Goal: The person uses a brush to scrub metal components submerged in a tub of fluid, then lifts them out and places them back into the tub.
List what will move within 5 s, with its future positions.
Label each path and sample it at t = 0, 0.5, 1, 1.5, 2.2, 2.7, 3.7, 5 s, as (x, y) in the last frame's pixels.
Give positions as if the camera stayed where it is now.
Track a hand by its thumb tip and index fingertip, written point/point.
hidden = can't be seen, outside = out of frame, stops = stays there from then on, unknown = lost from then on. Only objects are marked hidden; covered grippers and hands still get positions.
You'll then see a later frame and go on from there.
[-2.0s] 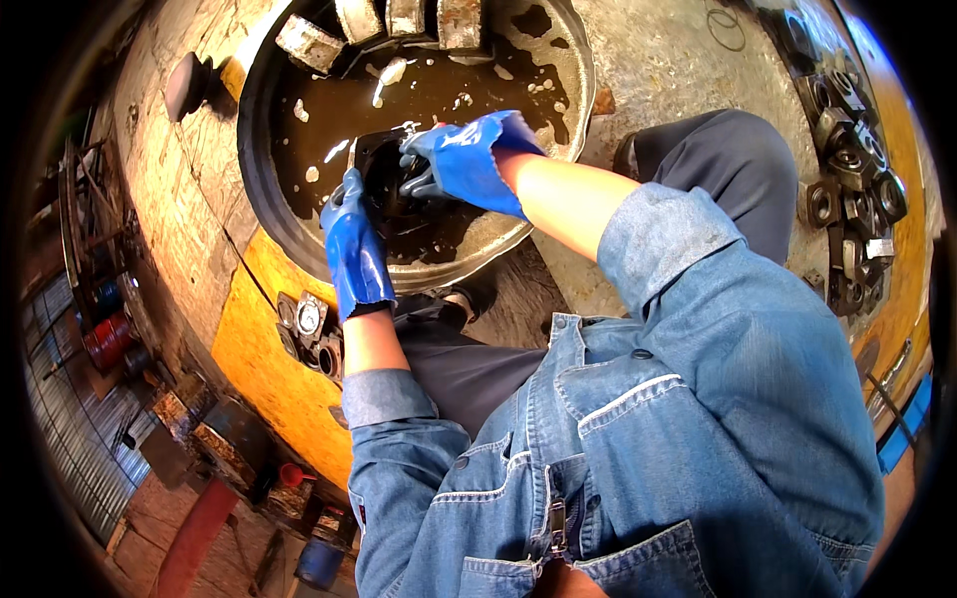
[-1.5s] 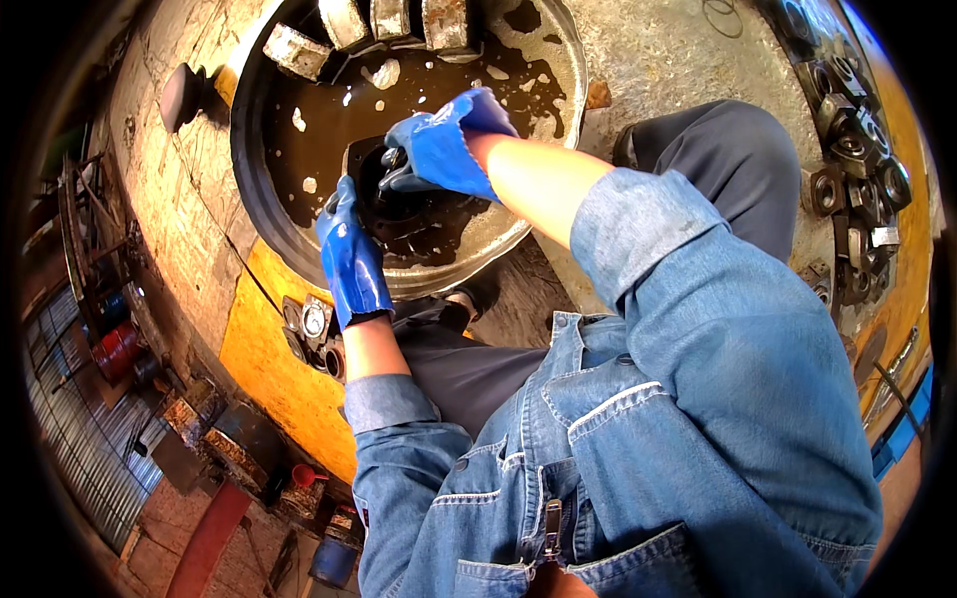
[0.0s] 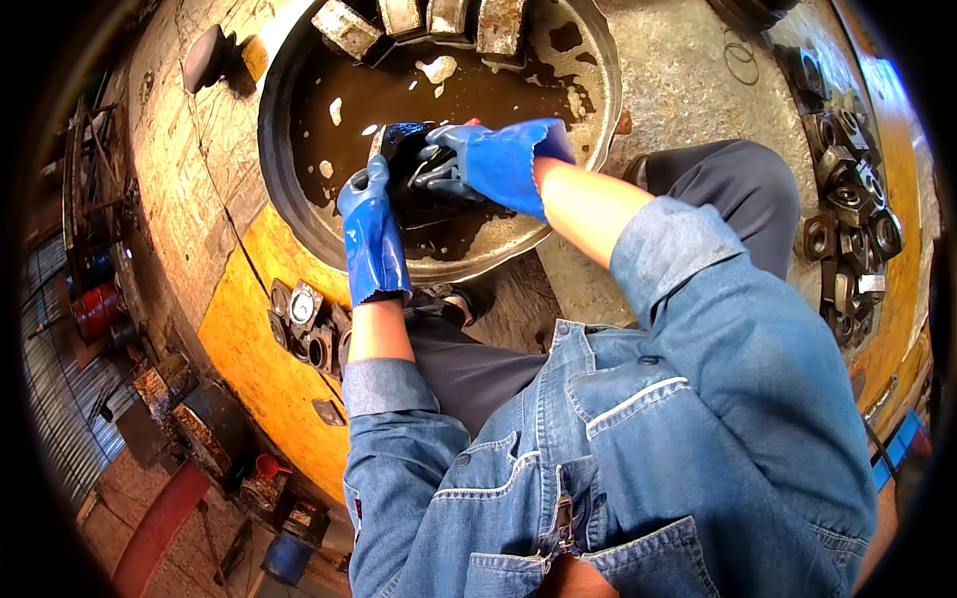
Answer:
metal bearing housing block: (410, 170) (413, 177) (411, 163) (428, 156) (420, 156) (410, 162) (427, 139) (426, 130)
brush with red-tipped handle: (444, 149) (420, 138) (428, 144) (436, 150) (435, 148) (439, 133) (459, 122) (478, 122)
left hand: (373, 158)/(384, 164) (375, 156)/(387, 159) (384, 151)/(393, 160) (394, 143)/(393, 156) (400, 147)/(400, 160) (387, 155)/(402, 159) (420, 144)/(410, 145) (422, 139)/(410, 141)
right hand: (436, 126)/(423, 137) (418, 171)/(424, 157) (431, 199)/(431, 184) (424, 175)/(426, 173) (442, 175)/(443, 151) (426, 117)/(423, 129) (448, 153)/(464, 140) (467, 155)/(478, 141)

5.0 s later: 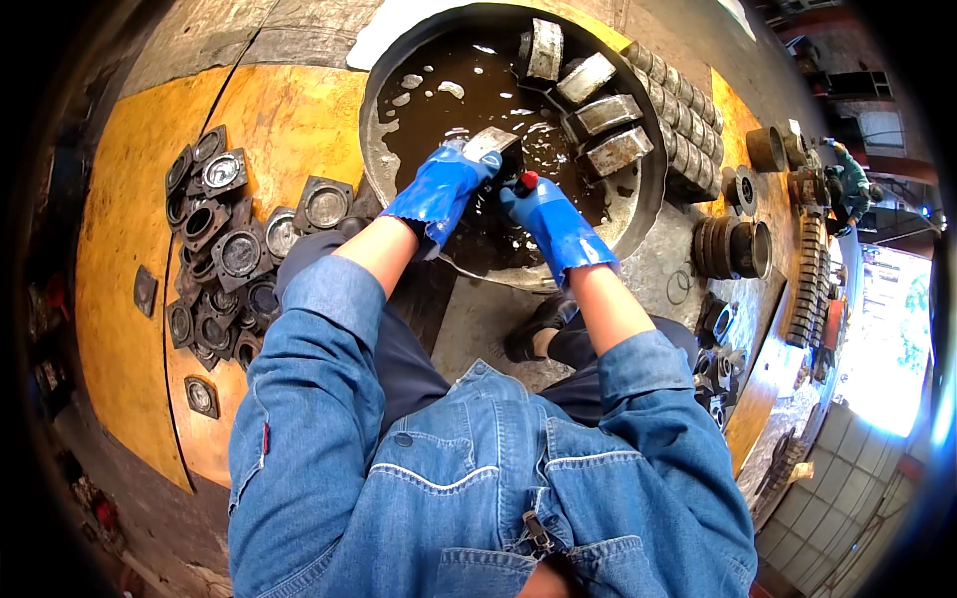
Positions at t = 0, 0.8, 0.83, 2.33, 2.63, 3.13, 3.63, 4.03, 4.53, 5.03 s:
metal bearing housing block: (493, 155) (488, 157) (488, 157) (491, 160) (502, 166) (519, 190) (504, 191) stops
brush with red-tipped handle: (523, 185) (509, 184) (508, 184) (542, 214) (552, 208) (578, 201) (563, 207) (578, 198) (570, 189) (554, 144)
left hand: (492, 159)/(469, 149) (493, 160)/(464, 152) (494, 160)/(464, 152) (494, 186)/(459, 153) (496, 192)/(470, 159) (489, 206)/(495, 171) (501, 155)/(494, 142) (482, 128)/(490, 132) (476, 102)/(486, 125) (498, 101)/(513, 122)
right hand: (497, 197)/(505, 195) (508, 192)/(508, 173) (508, 191)/(509, 173) (531, 202)/(526, 206) (550, 201)/(539, 202) (581, 190)/(573, 185) (550, 196)/(544, 203) (577, 184)/(570, 181) (555, 184)/(552, 190) (556, 133)/(546, 141)

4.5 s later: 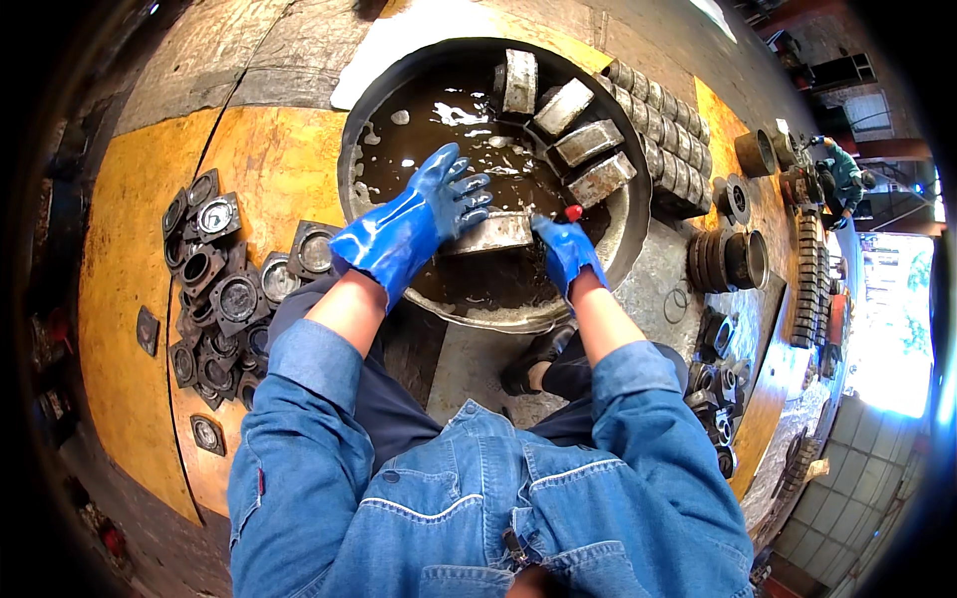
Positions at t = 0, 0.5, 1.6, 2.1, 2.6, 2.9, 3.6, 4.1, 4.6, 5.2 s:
metal bearing housing block: (487, 233) (487, 233) (471, 228) (483, 240) (485, 239) (489, 238) (488, 234) (462, 209) (453, 217) (452, 219)
brush with red-tipped handle: (556, 220) (534, 179) (529, 242) (541, 207) (522, 208) (533, 195) (524, 214) (543, 199) (525, 202) (531, 221)
left hand: (453, 142)/(466, 162) (474, 140)/(492, 159) (475, 233)/(493, 215) (492, 259)/(485, 257) (499, 254)/(479, 252) (493, 270)/(466, 246) (483, 259)/(474, 248) (462, 222)/(462, 222) (446, 204)/(448, 212) (437, 202)/(444, 209)
right hand: (540, 216)/(539, 221) (534, 169)/(526, 176) (522, 231)/(511, 238) (540, 190)/(525, 199) (508, 211)/(503, 218) (534, 179)/(517, 182) (508, 216)/(510, 224) (547, 189)/(527, 190) (527, 190)/(518, 196) (523, 208)/(514, 218)

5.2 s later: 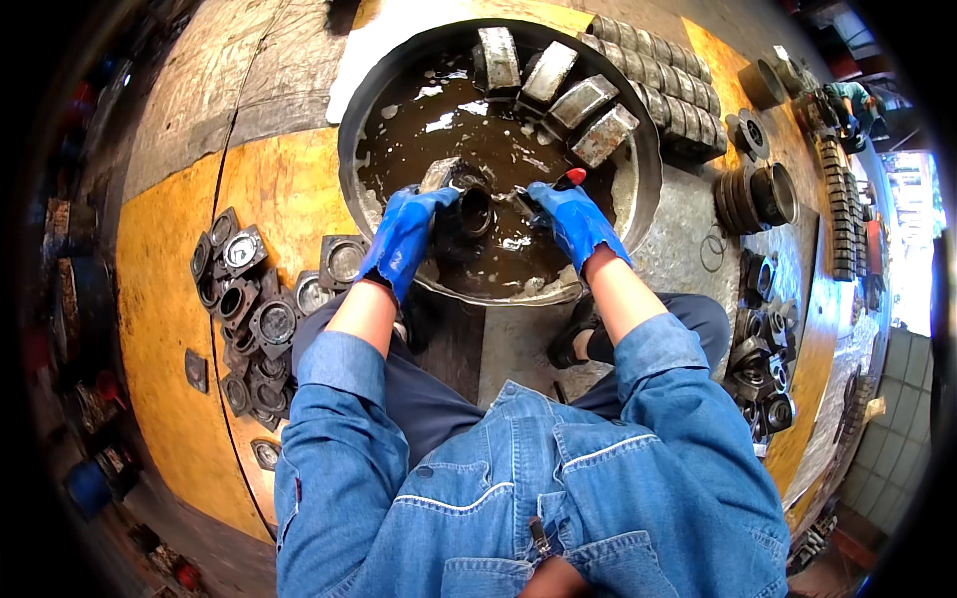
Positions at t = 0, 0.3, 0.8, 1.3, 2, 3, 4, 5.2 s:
brush with red-tipped handle: (544, 191) (501, 162) (499, 263) (498, 215) (505, 200) (533, 221) (538, 226) (514, 256)
left hand: (445, 191)/(455, 196) (431, 182)/(433, 184) (431, 172)/(447, 186) (438, 183)/(450, 180) (438, 191)/(451, 184) (430, 175)/(438, 198) (434, 181)/(441, 197) (463, 171)/(453, 192)
right hand: (533, 180)/(527, 192) (478, 165)/(480, 171) (495, 264)/(494, 262) (494, 211)/(483, 203) (510, 183)/(499, 192) (525, 207)/(515, 217) (525, 213)/(517, 215) (509, 258)/(503, 250)

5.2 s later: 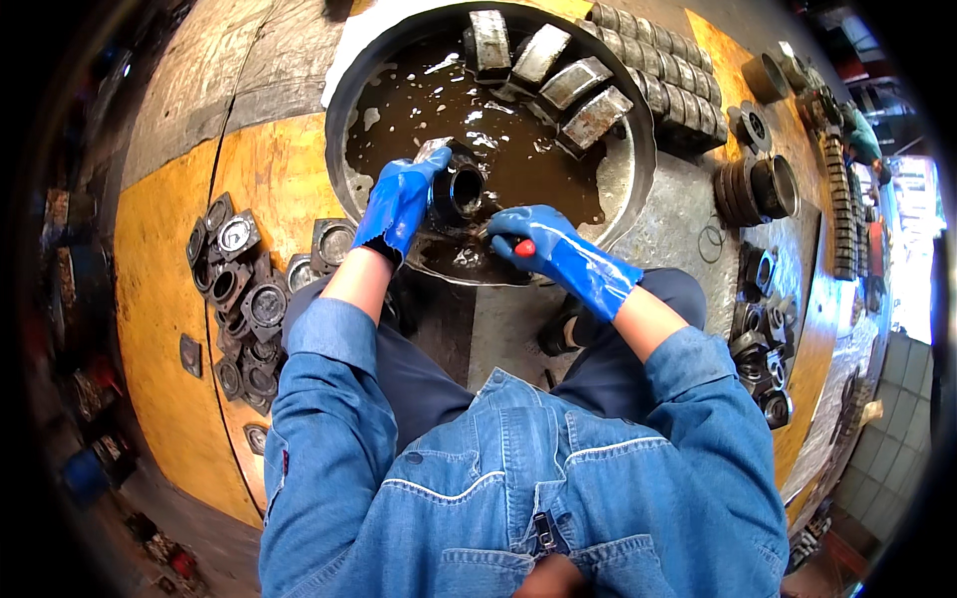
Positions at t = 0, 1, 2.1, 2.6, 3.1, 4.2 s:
metal bearing housing block: (458, 184) (507, 184) (480, 209) (485, 205) (451, 195) (462, 184)
brush with red-tipped handle: (501, 239) (545, 187) (527, 188) (530, 180) (540, 160) (536, 164)
left hand: (449, 152)/(440, 175) (532, 189)/(498, 148) (474, 238)/(454, 181) (482, 227)/(466, 176) (453, 229)/(417, 193) (456, 221)/(433, 182)
right hand: (496, 241)/(491, 232) (532, 178)/(529, 177) (515, 182)/(509, 190) (515, 174)/(508, 183) (533, 149)/(522, 168) (526, 156)/(523, 157)

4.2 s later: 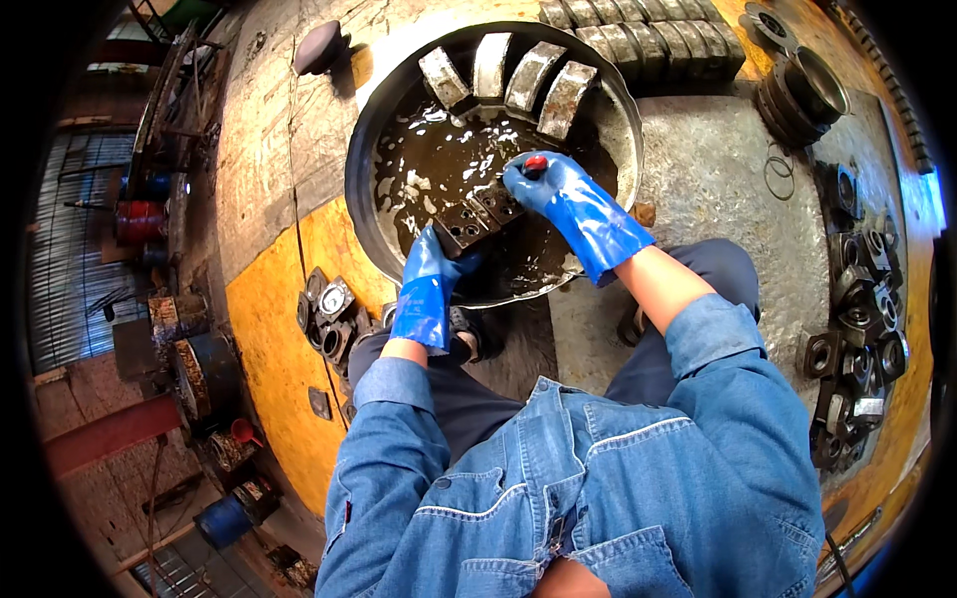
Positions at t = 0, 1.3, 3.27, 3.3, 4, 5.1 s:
metal bearing housing block: (476, 218) (470, 229) (475, 228) (475, 228) (472, 228) (461, 235)
brush with red-tipped handle: (523, 176) (515, 174) (532, 190) (531, 192) (505, 172) (493, 181)
right hand: (512, 173)/(507, 176) (499, 184)/(509, 189) (529, 199)/(539, 190) (527, 197)/(538, 191) (489, 181)/(498, 185) (479, 195)/(490, 200)

